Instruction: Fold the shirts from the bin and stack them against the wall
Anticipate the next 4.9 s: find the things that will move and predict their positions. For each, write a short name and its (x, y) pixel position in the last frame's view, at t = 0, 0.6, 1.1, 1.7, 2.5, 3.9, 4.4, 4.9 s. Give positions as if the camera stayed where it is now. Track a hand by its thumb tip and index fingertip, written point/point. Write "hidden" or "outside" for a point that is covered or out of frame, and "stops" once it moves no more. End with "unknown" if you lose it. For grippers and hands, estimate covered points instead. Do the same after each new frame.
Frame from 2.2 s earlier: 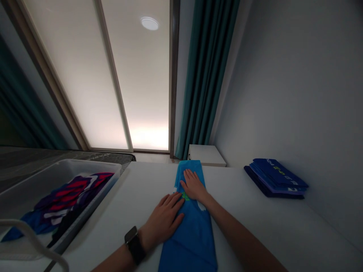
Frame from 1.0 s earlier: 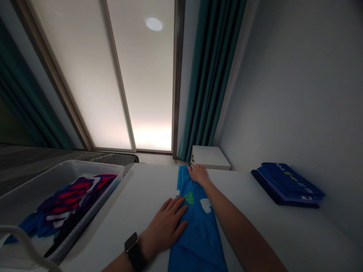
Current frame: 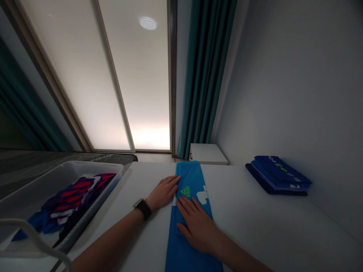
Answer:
left hand: (177, 186)/(181, 177) (179, 169)/(181, 165) (182, 165)/(181, 163) (182, 164)/(183, 165) (182, 194)/(182, 180) (183, 249)/(190, 216) (181, 238)/(189, 212) (185, 268)/(180, 252)
right hand: (176, 225)/(175, 203) (174, 242)/(168, 215) (179, 235)/(180, 230) (184, 240)/(179, 235) (189, 210)/(192, 193) (189, 261)/(187, 224) (196, 260)/(189, 227) (209, 254)/(205, 255)

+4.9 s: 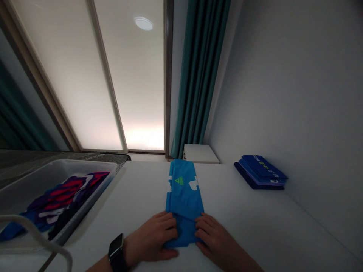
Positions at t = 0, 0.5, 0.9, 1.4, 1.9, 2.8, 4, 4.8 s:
left hand: (176, 255)/(173, 242) (178, 231)/(176, 232) (174, 240)/(185, 207) (178, 245)/(191, 238) (176, 207)/(180, 202) (174, 226)/(176, 216) (174, 241)/(179, 214) (173, 221)/(176, 216)
right hand: (198, 242)/(195, 243) (183, 242)/(184, 237) (189, 228)/(184, 227) (189, 235)/(187, 237) (184, 196)/(183, 198) (183, 205)/(183, 205) (197, 206)/(194, 197) (198, 210)/(195, 196)

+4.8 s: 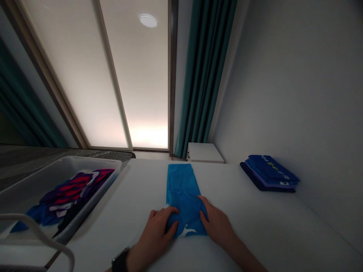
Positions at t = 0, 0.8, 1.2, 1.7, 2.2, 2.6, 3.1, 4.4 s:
left hand: (177, 220)/(179, 215) (171, 195)/(175, 189) (172, 193)/(174, 193) (170, 192)/(173, 193) (168, 190)/(171, 190) (191, 221)/(195, 200) (188, 222)/(194, 202) (178, 219)/(183, 199)
right hand: (201, 210)/(198, 196) (196, 189)/(195, 190) (196, 188)/(193, 184) (167, 225)/(172, 199) (178, 208)/(178, 191) (196, 193)/(192, 188) (196, 191)/(194, 193) (186, 205)/(185, 191)

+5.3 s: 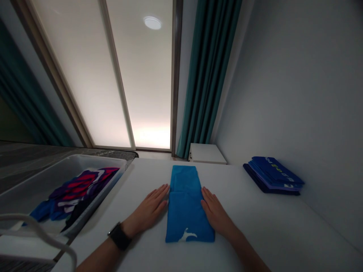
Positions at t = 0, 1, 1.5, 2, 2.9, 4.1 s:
light blue shirt with white pattern: (187, 202) (187, 202) (187, 200) (188, 201) (186, 204) (185, 219)
left hand: (166, 203)/(171, 188) (174, 211)/(181, 194) (184, 232)/(189, 223) (185, 245)/(183, 233) (163, 230)/(176, 211) (165, 198)/(166, 199)
right hand: (201, 200)/(202, 189) (203, 194)/(201, 195) (189, 238)/(192, 238) (191, 237)/(192, 237) (193, 228)/(192, 225) (183, 195)/(184, 200)

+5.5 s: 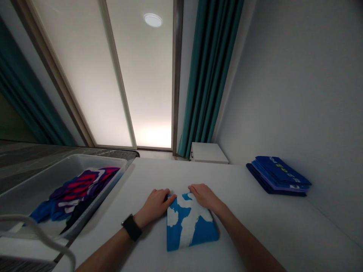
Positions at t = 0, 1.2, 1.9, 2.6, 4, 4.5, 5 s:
light blue shirt with white pattern: (190, 221) (188, 217) (190, 206) stops
left hand: (176, 195)/(170, 203) (174, 190)/(171, 199) (170, 209)/(165, 217) (180, 228)/(183, 214) (201, 229)/(199, 229) (199, 233)/(198, 233) (180, 226)/(186, 221)
right hand: (189, 186)/(190, 195) (189, 195)/(188, 188) (198, 194)/(193, 185) (187, 221)/(184, 200) (211, 231)/(203, 221) (213, 235)/(204, 227) (210, 230)/(207, 231)

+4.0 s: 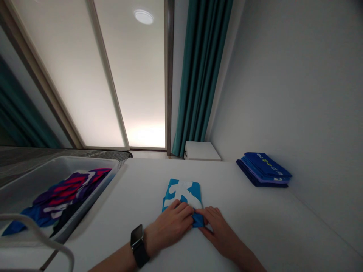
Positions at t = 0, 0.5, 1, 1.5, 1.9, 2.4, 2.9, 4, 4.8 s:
left hand: (193, 223)/(191, 223) (191, 228)/(190, 227) (173, 222)/(178, 217) (163, 216)/(169, 217) (166, 215)/(174, 208) (165, 224)/(178, 208) (156, 184)/(160, 184) (168, 179)/(165, 188) (168, 180)/(165, 189)
right hand: (203, 225)/(195, 216) (204, 228)/(195, 221) (202, 223)/(199, 225) (207, 221)/(203, 225) (203, 225)/(199, 216) (203, 222)/(199, 222) (205, 222)/(201, 223) (201, 223)/(194, 211) (202, 222)/(193, 214)

